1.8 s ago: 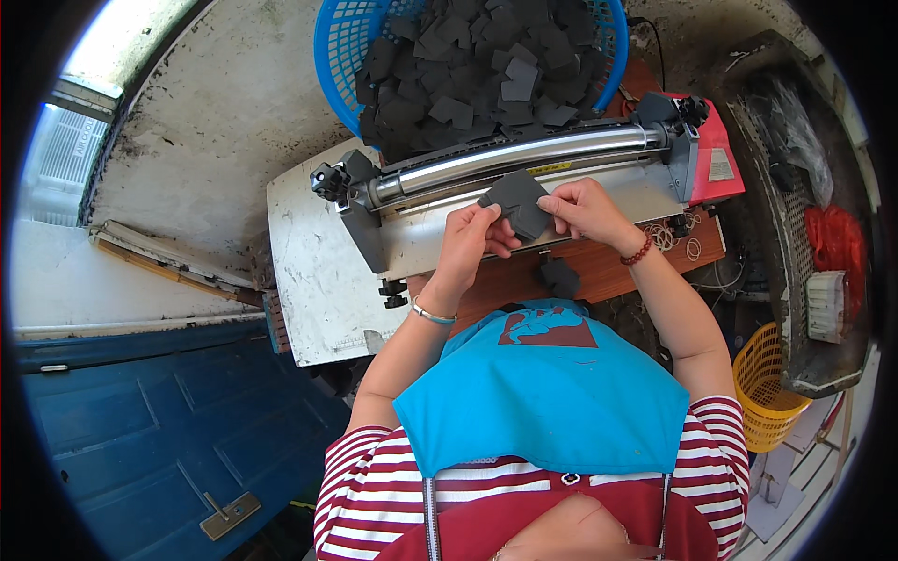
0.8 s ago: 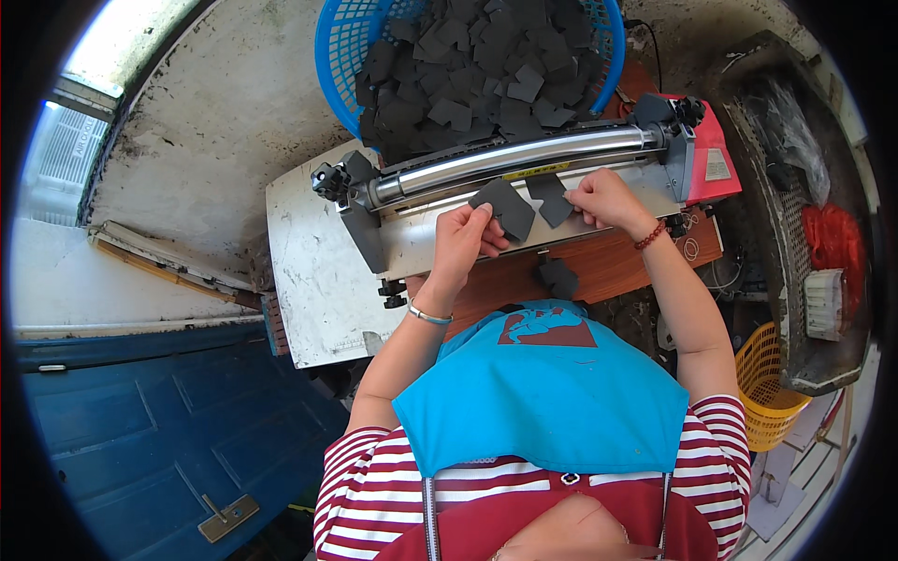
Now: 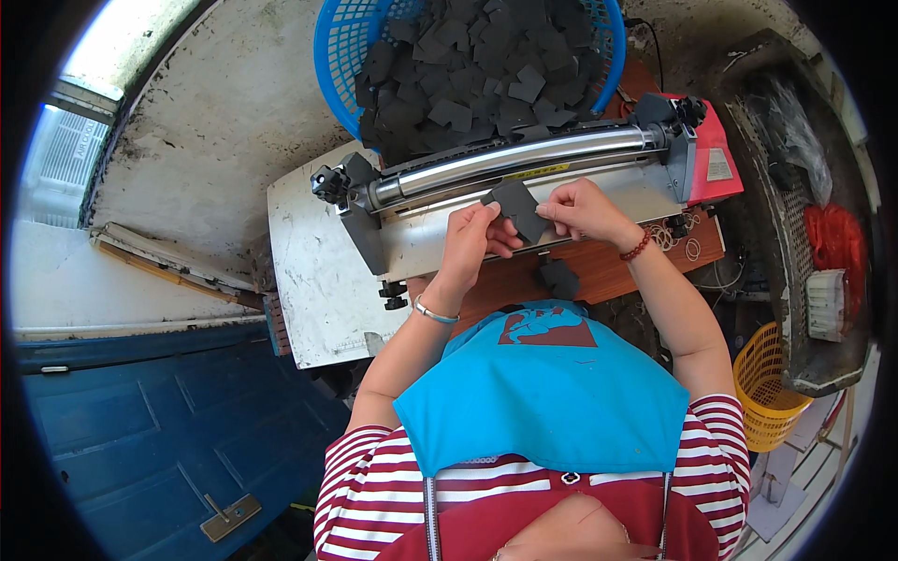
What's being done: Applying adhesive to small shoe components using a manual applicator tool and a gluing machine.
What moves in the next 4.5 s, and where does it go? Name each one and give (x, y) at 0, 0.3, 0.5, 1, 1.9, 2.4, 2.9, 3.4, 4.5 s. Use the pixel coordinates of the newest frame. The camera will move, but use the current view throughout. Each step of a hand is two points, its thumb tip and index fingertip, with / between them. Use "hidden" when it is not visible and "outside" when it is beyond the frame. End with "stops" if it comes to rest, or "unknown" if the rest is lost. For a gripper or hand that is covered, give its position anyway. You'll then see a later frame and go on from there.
stack of black shoe pieces: (558, 278) (558, 278) (558, 278) (558, 278) (555, 275) (566, 278) (574, 268) (577, 255) (499, 238)
left hand: (492, 204)/(505, 221) (480, 209)/(493, 227) (499, 211)/(514, 226) (533, 300)/(540, 297) (543, 294)/(539, 300) (559, 288)/(556, 275) (571, 279)/(553, 263) (574, 256)/(581, 227) (495, 232)/(491, 214)
right hand: (538, 207)/(553, 221) (559, 189)/(575, 206) (539, 209)/(553, 225) (563, 212)/(577, 223) (559, 286)/(568, 271) (570, 295)/(576, 278) (579, 286)/(576, 266) (577, 267)/(571, 253) (569, 208)/(584, 230)

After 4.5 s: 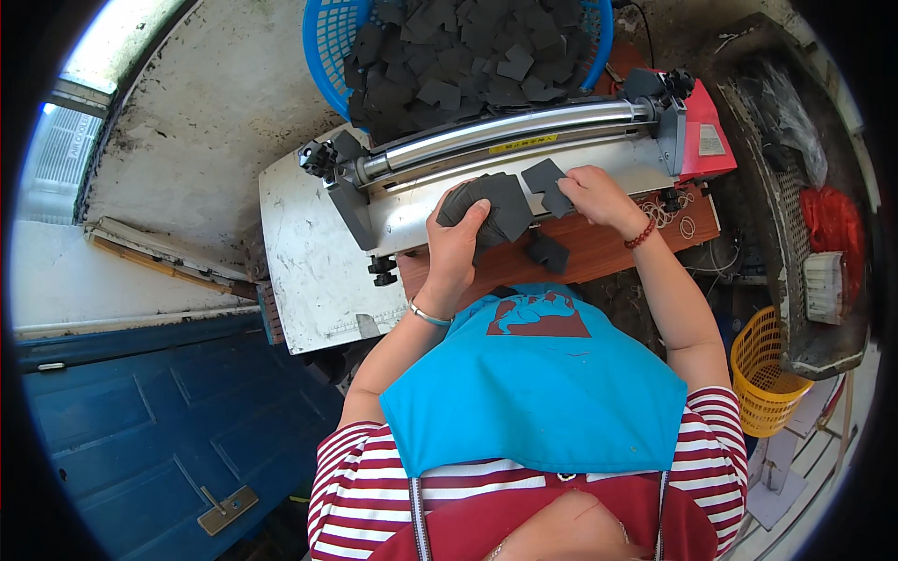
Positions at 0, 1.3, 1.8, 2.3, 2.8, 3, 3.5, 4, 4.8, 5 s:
stack of black shoe pieces: (487, 208) (474, 189) (473, 191) (475, 187) (474, 189) (479, 188) (481, 188) (482, 189) (498, 199) (495, 195)
left hand: (483, 202)/(479, 185) (471, 181)/(471, 166) (466, 185)/(463, 168) (471, 180)/(468, 162) (468, 182)/(464, 164) (475, 180)/(472, 162) (485, 180)/(477, 160) (485, 180)/(478, 160) (499, 191)/(498, 172) (498, 186)/(498, 166)
right hand: (559, 180)/(574, 202) (514, 190)/(524, 205) (528, 186)/(539, 204) (517, 187)/(533, 206) (544, 169)/(560, 186) (522, 180)/(539, 199) (523, 176)/(541, 195) (537, 172)/(557, 191) (561, 160)/(575, 181) (564, 166)/(579, 186)

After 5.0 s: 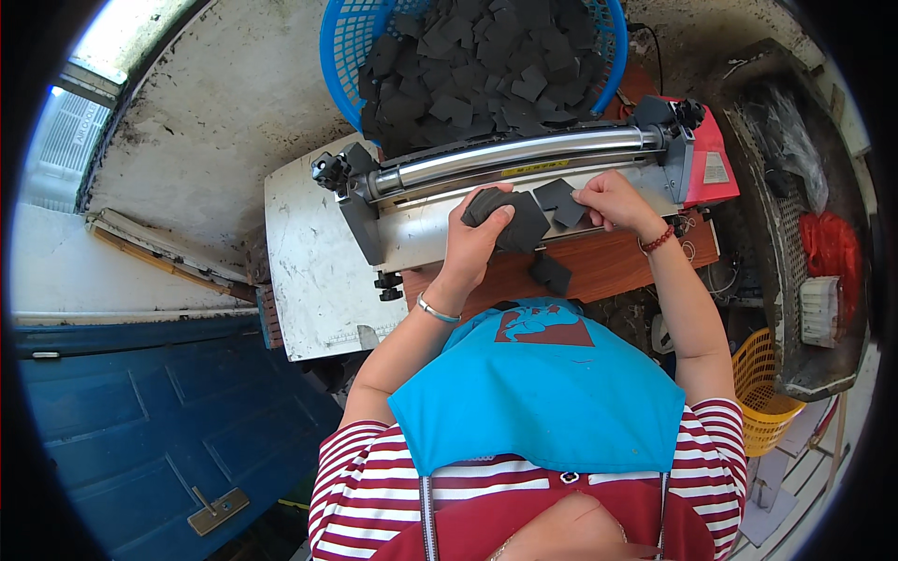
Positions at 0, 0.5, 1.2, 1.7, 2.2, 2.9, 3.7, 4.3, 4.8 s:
stack of black shoe pieces: (507, 219) (504, 211) (502, 207) (479, 209) (473, 212) (481, 225) (480, 229) (480, 224) (480, 219)
handful of loose black shoe pieces: hidden hidden hidden hidden hidden (500, 116) (497, 57) (408, 32) (408, 32)
left hand: (510, 210)/(510, 190) (503, 200)/(502, 182) (501, 193)/(496, 178) (477, 198)/(476, 183) (475, 197)/(476, 181) (484, 215)/(487, 199) (484, 220)/(489, 204) unknown
right hand: (573, 191)/(587, 212) (532, 211)/(549, 226) (534, 199)/(549, 223) (546, 199)/(559, 221) (535, 207)/(550, 227) (505, 135)/(509, 94) (503, 62)/(501, 54) outside (494, 78)/(489, 74)

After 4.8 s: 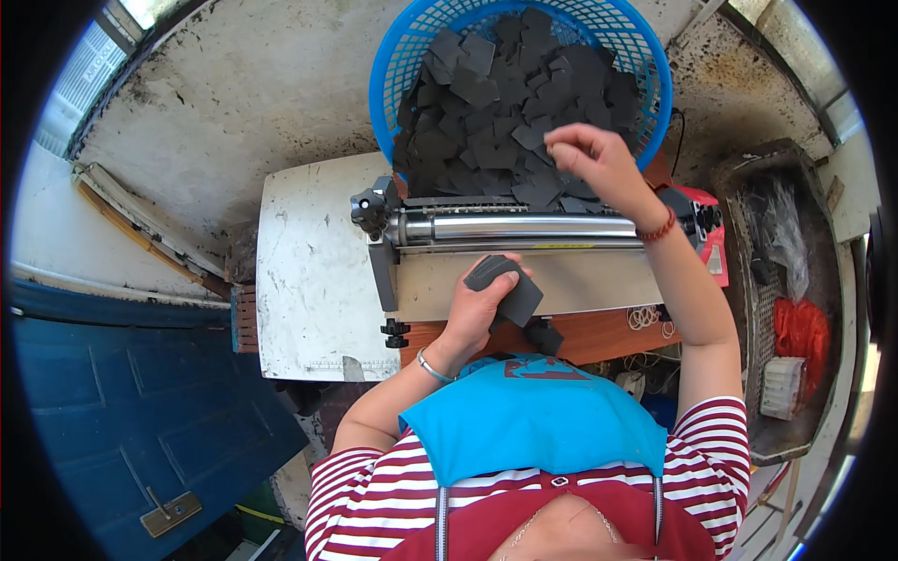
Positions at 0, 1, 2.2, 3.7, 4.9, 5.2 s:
stack of black shoe pieces: (507, 288) (523, 287) (512, 277) (503, 282) (534, 290) (537, 290)
left hand: (514, 276)/(516, 258) (525, 281)/(530, 271) (512, 264)/(514, 258) (498, 267)/(501, 266) (535, 275)/(542, 268) (537, 274)/(537, 273)
right hand: (557, 153)/(550, 145) (578, 279)/(586, 301) (566, 284)/(574, 302) (573, 283)/(577, 301) (558, 293)/(553, 302) (568, 287)/(564, 305)

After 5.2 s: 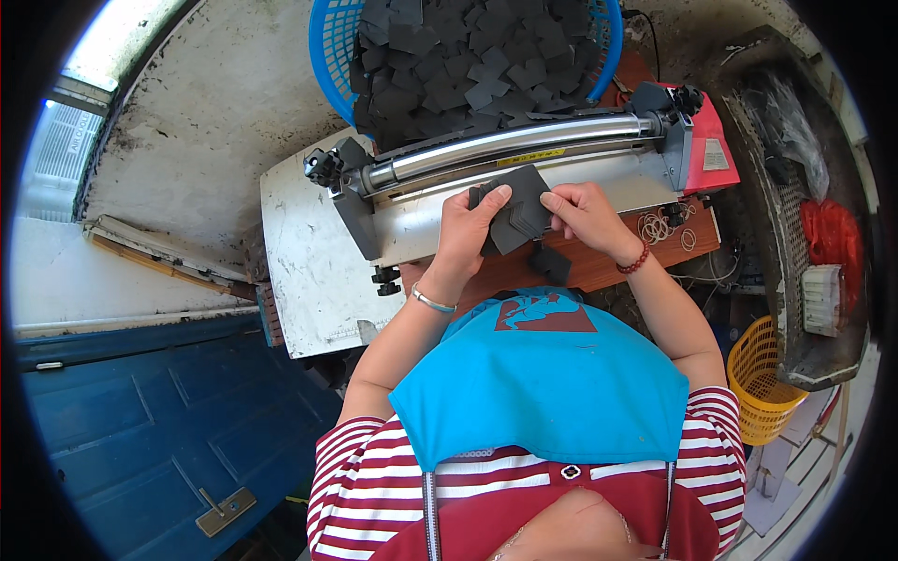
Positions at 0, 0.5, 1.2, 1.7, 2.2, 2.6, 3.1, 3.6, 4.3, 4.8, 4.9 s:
left hand: (503, 189)/(507, 190) (491, 188)/(499, 192) (491, 189)/(500, 192) (493, 187)/(499, 188) (495, 184)/(501, 181) (485, 184)/(498, 188) (486, 183)/(499, 186) (489, 183)/(501, 184) (483, 180)/(503, 170) (490, 185)/(514, 178) (488, 185)/(512, 178)
right hand: (544, 197)/(546, 219) (561, 169)/(577, 196) (551, 184)/(564, 206) (548, 174)/(558, 194) (550, 172)/(566, 192) (545, 190)/(556, 209) (537, 191)/(552, 212) (535, 187)/(553, 207) (528, 196)/(545, 217) (563, 176)/(579, 196) (565, 179)/(583, 199)

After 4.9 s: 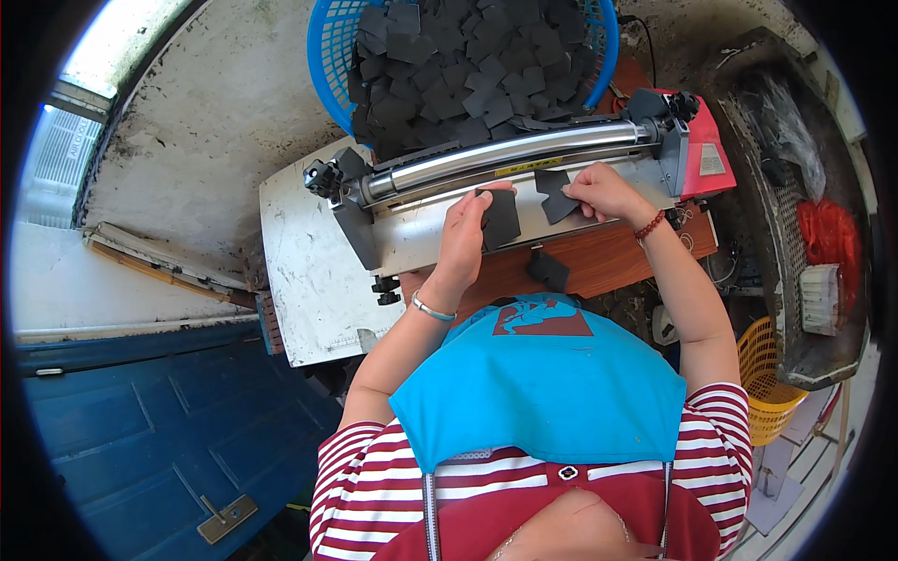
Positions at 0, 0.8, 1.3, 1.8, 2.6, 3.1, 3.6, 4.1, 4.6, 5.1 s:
stack of black shoe pieces: (500, 219) (522, 199) (505, 207) (542, 206) hidden hidden hidden hidden hidden hidden
stack of black shoe pieces: (547, 271) (547, 271) (547, 271) (547, 271) (546, 269) (551, 278) (573, 281) (569, 265) (543, 233) (501, 225)
left hand: (485, 195)/(509, 188) (495, 206)/(510, 208) (488, 212)/(495, 220) (512, 219)/(521, 223) (535, 296)/(536, 295) (536, 284)/(536, 290) (576, 269)/(569, 273) (570, 248)/(582, 240) (538, 222)/(537, 199) (494, 214)/(492, 189)
right hand: (562, 187)/(580, 207) (534, 199)/(544, 217) (547, 190)/(564, 209) (543, 206)/(561, 221) (553, 283)/(564, 268) (548, 294)/(554, 283) (585, 283)/(569, 286) (586, 259)/(572, 262) (579, 233)/(572, 233) (564, 198)/(576, 210)

